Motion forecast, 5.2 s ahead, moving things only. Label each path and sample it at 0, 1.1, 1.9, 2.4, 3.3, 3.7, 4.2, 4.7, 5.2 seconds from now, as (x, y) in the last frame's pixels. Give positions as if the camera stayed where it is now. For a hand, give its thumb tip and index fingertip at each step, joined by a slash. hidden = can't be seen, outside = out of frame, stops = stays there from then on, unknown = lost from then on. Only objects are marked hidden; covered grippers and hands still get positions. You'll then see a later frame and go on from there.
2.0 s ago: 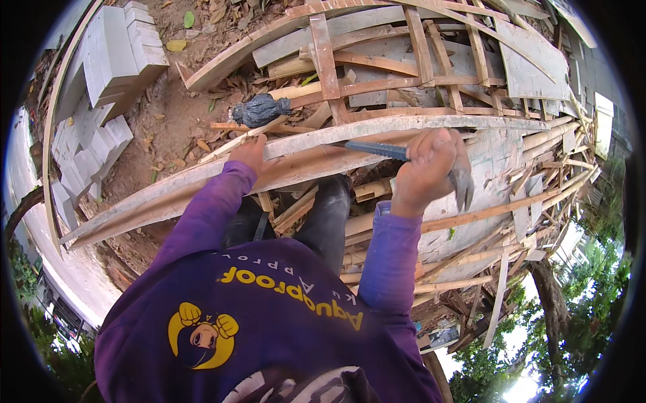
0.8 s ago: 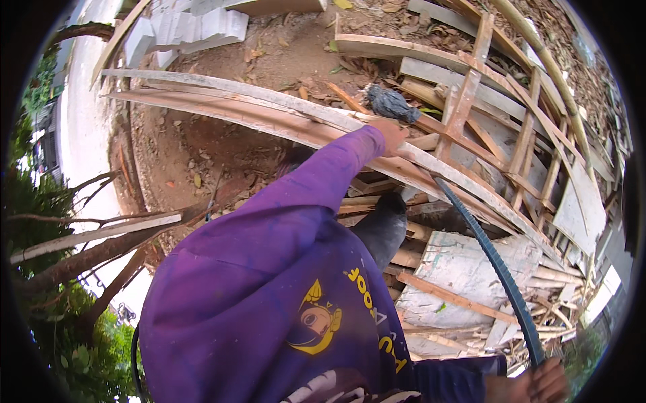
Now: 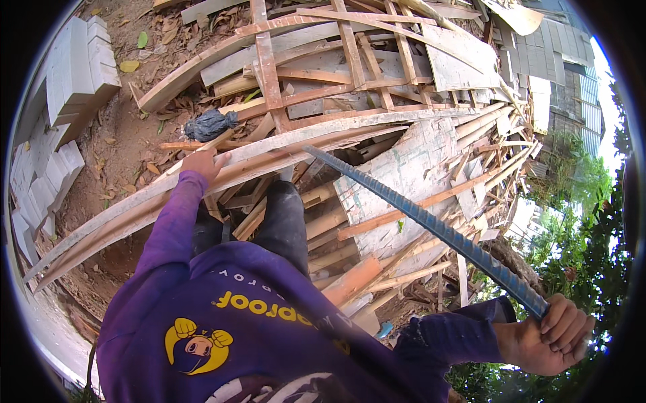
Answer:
blue rebar crowbar: (444, 232) (484, 122) (461, 110) (433, 114) (443, 147) (394, 126) (386, 133) (386, 116) (424, 97)
long nailed wooden planks: (257, 158) (282, 152) (281, 151) (284, 146) (285, 142) (278, 147) (272, 150) stops
left hand: (228, 156)/(212, 159) (216, 163)/(203, 163) (219, 160)/(205, 162) (229, 160)/(213, 148) (230, 161)/(211, 145) (227, 165)/(208, 151) stops
right hand: (584, 338)/(565, 351) (539, 110)/(534, 131) (490, 91)/(492, 116) (452, 97)/(449, 119) (472, 144)/(468, 165) (409, 118)/(412, 137) (400, 130)/(400, 146) (394, 110)/(398, 125) (452, 77)/(456, 94)

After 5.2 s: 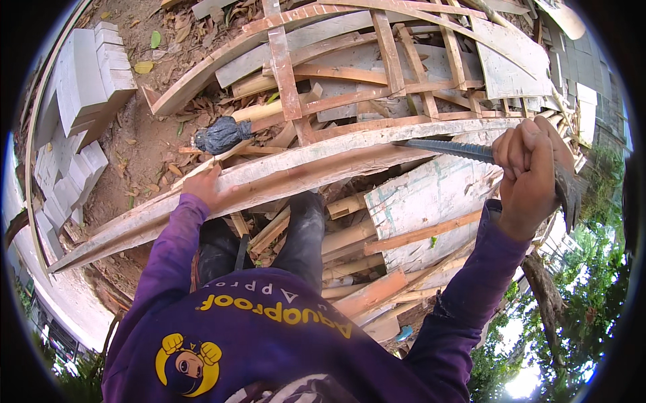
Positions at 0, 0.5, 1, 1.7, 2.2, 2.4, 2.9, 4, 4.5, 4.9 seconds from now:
blue rebar crowbar: (474, 152) (443, 169) (433, 182) (394, 224) (465, 234) (477, 243) (492, 200) (480, 168) (433, 188) (436, 215)
left hand: (236, 188)/(216, 169) (231, 184)/(214, 165) (233, 187)/(216, 167) (238, 202)/(230, 181) (230, 187)/(222, 172) (229, 188)/(220, 171) (229, 200)/(220, 181) (232, 188)/(217, 172) (229, 182)/(214, 163) (238, 193)/(221, 175)
right hand: (523, 126)/(524, 159) (467, 167)/(462, 182) (458, 182)/(454, 200) (429, 219)/(424, 245) (575, 261)/(556, 288) (595, 325)/(571, 345) (569, 212)/(557, 237) (544, 149)/(535, 172) (471, 197)/(464, 214) (471, 229)/(462, 245)

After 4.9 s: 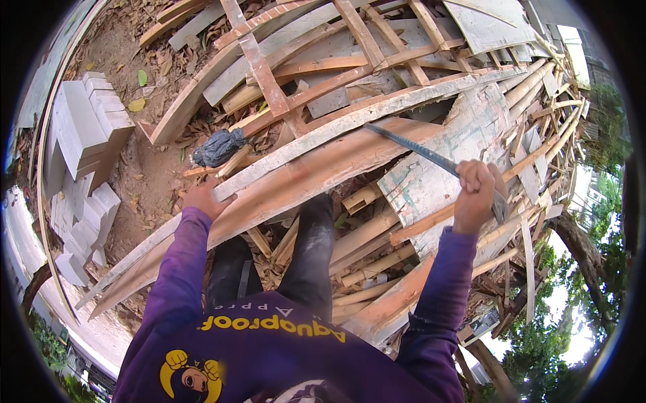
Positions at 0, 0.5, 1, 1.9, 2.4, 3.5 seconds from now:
blue rebar crowbar: (439, 161) hidden hidden (438, 131) (447, 113) (431, 94)
long nailed wooden planks: (288, 169) (192, 230) (187, 213) (295, 152) (300, 159) (292, 155)
left hand: (236, 198)/(218, 184) (246, 199)/(230, 181) (239, 186)/(226, 169) (231, 184)/(213, 170) (238, 192)/(220, 174) (233, 185)/(215, 170)

